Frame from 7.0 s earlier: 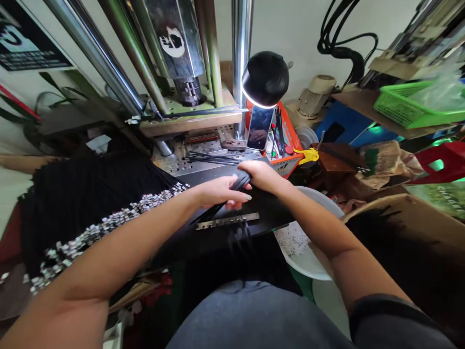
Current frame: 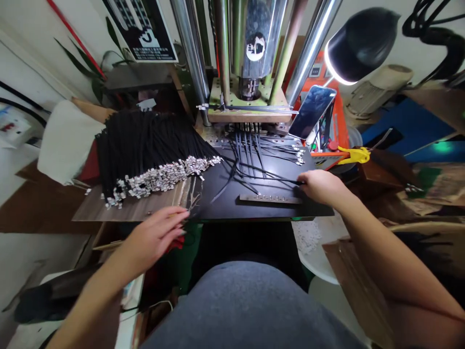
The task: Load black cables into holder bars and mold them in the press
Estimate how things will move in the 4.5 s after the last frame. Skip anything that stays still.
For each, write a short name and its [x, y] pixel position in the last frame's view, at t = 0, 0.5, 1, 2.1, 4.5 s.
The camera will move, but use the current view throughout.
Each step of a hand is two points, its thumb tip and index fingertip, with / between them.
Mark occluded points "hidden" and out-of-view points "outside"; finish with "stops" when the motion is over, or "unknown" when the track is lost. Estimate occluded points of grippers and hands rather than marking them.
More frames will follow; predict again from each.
bunch of black cables with metal tips: [265, 178] [282, 187] [277, 196] [297, 215] [288, 219]
left hand: [183, 228]/[192, 219] [143, 165]/[141, 149] [162, 168]/[155, 152] [253, 215]/[259, 212] [193, 167]/[196, 161]
right hand: [301, 186]/[297, 186] [328, 178]/[326, 178] [319, 206]/[309, 199] [291, 199]/[284, 199] [285, 174]/[282, 175]

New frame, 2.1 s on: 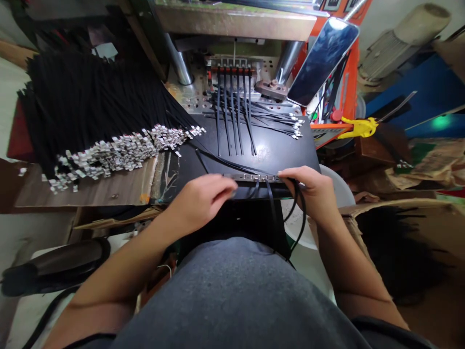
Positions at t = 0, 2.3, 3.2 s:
bunch of black cables with metal tips: [285, 194] [275, 198] [263, 197]
left hand: [235, 197]/[243, 194] [146, 138]/[150, 129] [230, 177]/[236, 178]
right hand: [281, 178]/[272, 178] [276, 148]/[273, 149] [264, 172]/[258, 173]

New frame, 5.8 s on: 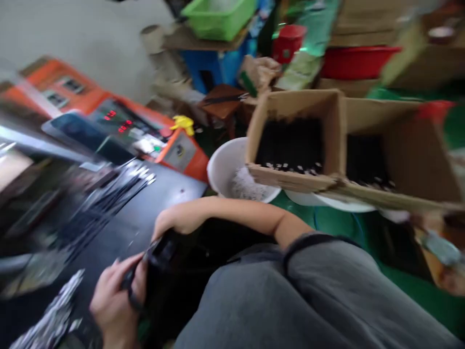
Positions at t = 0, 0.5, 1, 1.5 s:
metal holder bar: hidden [170, 243] [178, 234] [176, 235]
bunch of black cables with metal tips: [156, 267] [194, 256] [203, 246] [200, 247]
left hand: [147, 265]/[148, 256] [148, 266]/[150, 261] [162, 251]/[162, 245] [160, 255]/[157, 247]
right hand: [171, 229]/[153, 247] [165, 238]/[157, 246] [167, 236]/[162, 242] [164, 238]/[167, 241]

